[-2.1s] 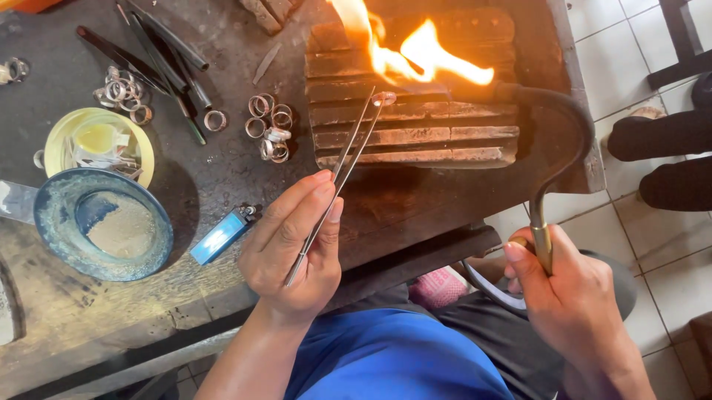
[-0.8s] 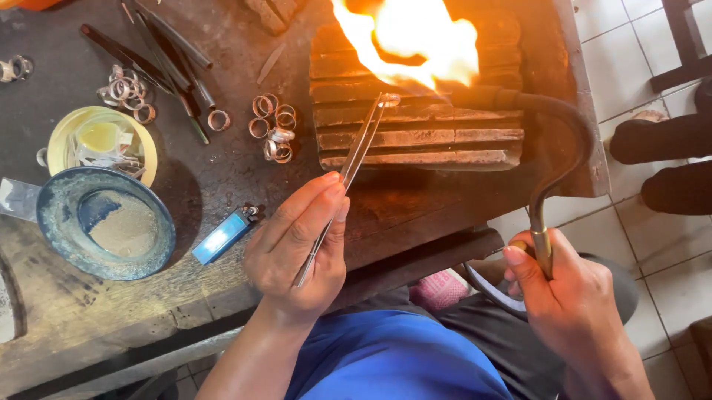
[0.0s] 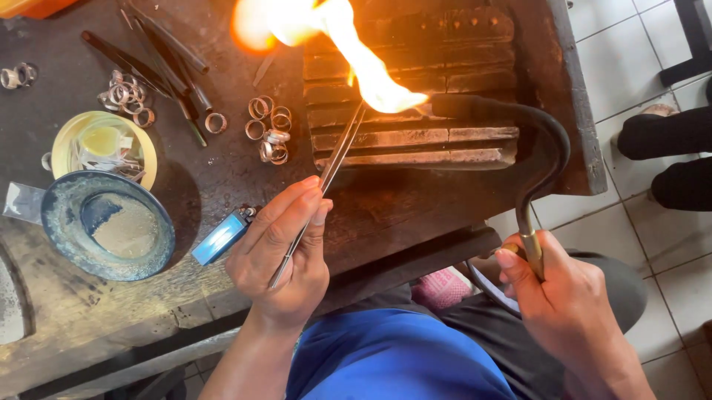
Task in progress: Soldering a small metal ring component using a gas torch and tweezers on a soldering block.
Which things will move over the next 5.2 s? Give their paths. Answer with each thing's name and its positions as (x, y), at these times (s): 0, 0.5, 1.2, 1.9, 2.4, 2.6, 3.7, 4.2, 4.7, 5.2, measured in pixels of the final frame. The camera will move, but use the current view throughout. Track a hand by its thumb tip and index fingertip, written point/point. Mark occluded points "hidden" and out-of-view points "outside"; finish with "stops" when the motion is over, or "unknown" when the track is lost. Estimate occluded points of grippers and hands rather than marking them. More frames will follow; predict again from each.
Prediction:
silver metal tweezers: (320, 192) (322, 191) (325, 192) (348, 200) (348, 205) (342, 206) (319, 215) (317, 212) (305, 218) (302, 222)
gas torch with curved black neck and brass handle: (555, 168) (570, 165) (565, 166) (530, 169) (495, 158) (501, 158) (554, 163) (555, 167) (566, 160) (556, 183)
left hand: (324, 205)/(317, 198) (327, 206)/(316, 197) (331, 206)/(320, 197) (352, 213)/(351, 204) (350, 222)/(353, 205) (346, 220)/(343, 208) (324, 226)/(317, 216) (325, 222)/(317, 209) (313, 230)/(304, 217) (310, 232)/(301, 223)
right hand: (506, 255)/(509, 258) (509, 247)/(512, 257) (507, 249)/(509, 256) (495, 253)/(504, 260) (487, 248)/(517, 268) (490, 248)/(514, 268) (503, 258)/(509, 264) (499, 260)/(503, 268) (496, 256)/(504, 265) (491, 274)/(497, 282)

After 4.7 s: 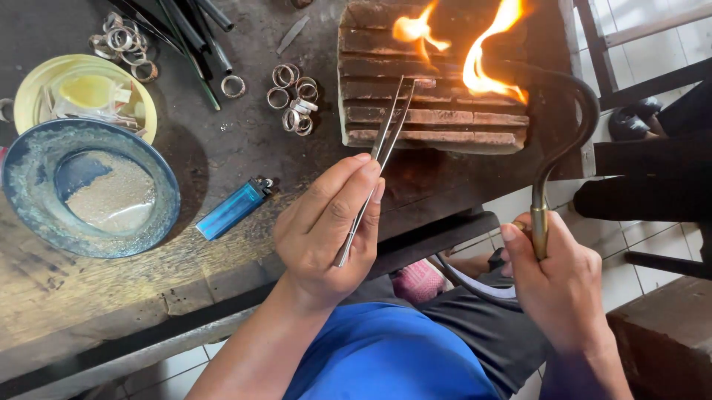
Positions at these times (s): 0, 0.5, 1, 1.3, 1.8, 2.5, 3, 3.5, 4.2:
silver metal tweezers: (373, 172) (371, 176) (370, 169) (375, 165) (380, 160) (381, 159) (382, 157) (374, 154) (383, 154)
gas torch with curved black neck and brass handle: (575, 142) (568, 161) (582, 162) (620, 153) (561, 160) (524, 140) (530, 144) (553, 152) (577, 160)
left hand: (377, 186)/(375, 169) (375, 188)/(374, 174) (374, 183)/(373, 167) (379, 180)/(381, 163) (384, 176)/(383, 159) (384, 172)/(383, 159) (384, 169)/(383, 156) (378, 168)/(374, 152) (387, 170)/(383, 154)
right hand: (510, 229)/(515, 238) (507, 245)/(509, 253) (511, 245)/(514, 250) (524, 233)/(524, 238) (505, 239)/(506, 243) (491, 223)/(500, 232) (494, 227)/(499, 235) (500, 233)/(502, 231) (514, 234)/(516, 234)

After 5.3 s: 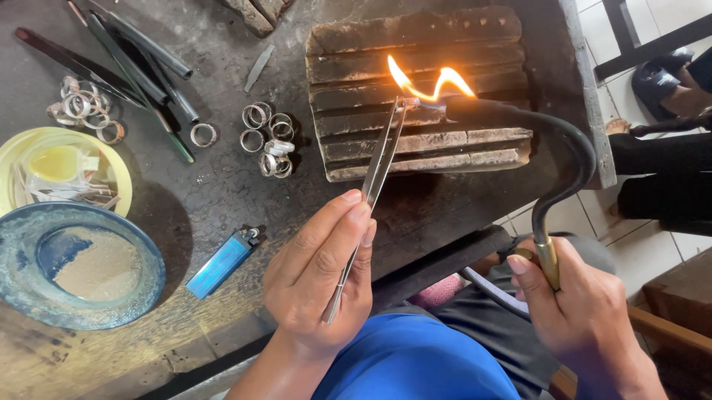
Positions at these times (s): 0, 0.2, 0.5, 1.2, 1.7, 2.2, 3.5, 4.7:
silver metal tweezers: (366, 210) (366, 209) (363, 212) (368, 210) (358, 212) (356, 213) (357, 205) (325, 183)
gas torch with curved black neck and brass handle: (575, 183) (571, 182) (576, 182) (587, 174) (572, 177) (567, 181) (585, 175) (591, 171)
left hand: (369, 226)/(364, 213) (369, 227)/(364, 213) (364, 229)/(359, 215) (372, 226)/(364, 215) (361, 229)/(358, 214) (360, 230)/(354, 216) (359, 221)/(354, 208) (319, 194)/(316, 175)
right hand: (520, 261)/(523, 267) (520, 261)/(523, 267) (519, 261)/(522, 259) (528, 257)/(529, 256) (524, 261)/(524, 259) (520, 261)/(521, 264) (523, 253)/(526, 253) (526, 253)/(530, 251)

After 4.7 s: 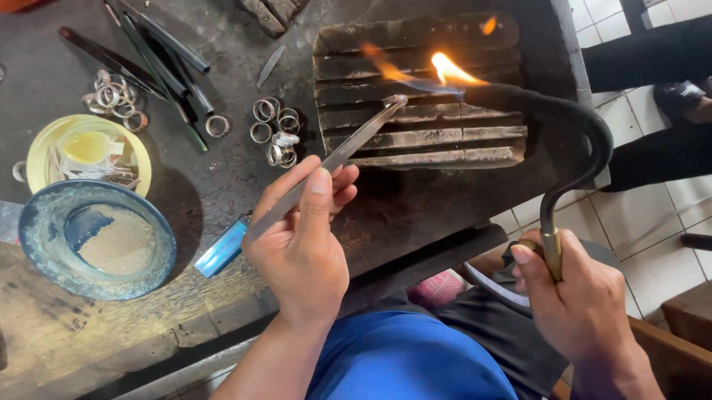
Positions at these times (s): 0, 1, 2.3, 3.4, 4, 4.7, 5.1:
silver metal tweezers: (325, 169) (280, 123) (332, 228) (291, 199) (295, 195) (318, 180) (341, 198)
gas torch with curved black neck and brass handle: (589, 170) (631, 166) (611, 167) (558, 179) (608, 166) (602, 174) (611, 178)
small silver ring: (395, 101) (384, 149) (380, 135) (376, 131) (368, 120) (376, 98) (389, 105)
left hand: (319, 178)/(317, 162) (274, 173)/(307, 172) (319, 245)/(335, 232) (301, 198)/(298, 186) (299, 199)/(292, 187) (312, 188)/(325, 174) (331, 218)/(347, 204)
right hand: (522, 250)/(527, 248) (541, 250)/(545, 250) (530, 250)/(536, 246) (511, 260)/(515, 256) (522, 245)/(523, 243) (519, 254)/(524, 250) (523, 257)/(528, 256)

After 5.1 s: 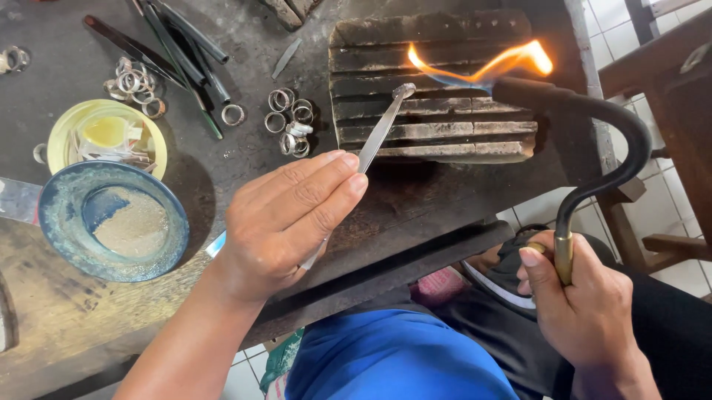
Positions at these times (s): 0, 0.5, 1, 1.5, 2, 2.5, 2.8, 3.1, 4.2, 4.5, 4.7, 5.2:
silver metal tweezers: (356, 178) (345, 174) (334, 181) (329, 180) (338, 174) (337, 175) (333, 176) stops
gas torch with curved black neck and brass handle: (621, 172) (605, 177) (590, 178) (582, 172) (588, 169) (576, 178) (574, 177) (587, 166) (560, 177) (564, 179) (564, 177) (571, 175)
left hand: (345, 197)/(362, 184) (334, 189)/(352, 177) (331, 192)/(337, 183) (329, 197)/(322, 182) (343, 192)/(334, 178) (339, 192)/(335, 176) (335, 193)/(328, 179) stops
right hand: (531, 251)/(535, 251) (526, 254)/(531, 252) (520, 254)/(523, 252) (514, 248)/(519, 246) (513, 244)/(517, 239) (511, 249)/(513, 247) (508, 246)/(512, 244) (510, 242)/(513, 239) (503, 255)/(508, 251) stops

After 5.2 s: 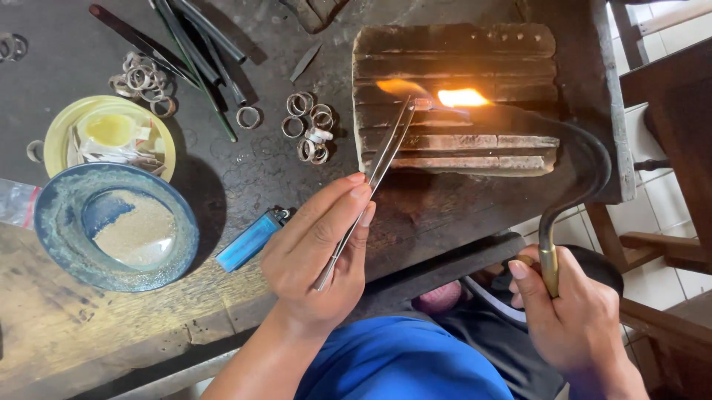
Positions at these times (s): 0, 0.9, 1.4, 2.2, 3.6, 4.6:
gas torch with curved black neck and brass handle: (589, 191) (596, 190) (589, 189) (589, 189) (587, 185) (564, 181)
left hand: (366, 205)/(364, 193) (368, 204)/(365, 192) (372, 206)/(370, 194) (370, 203)/(368, 191) (376, 211)/(380, 200) (377, 215)/(373, 200)

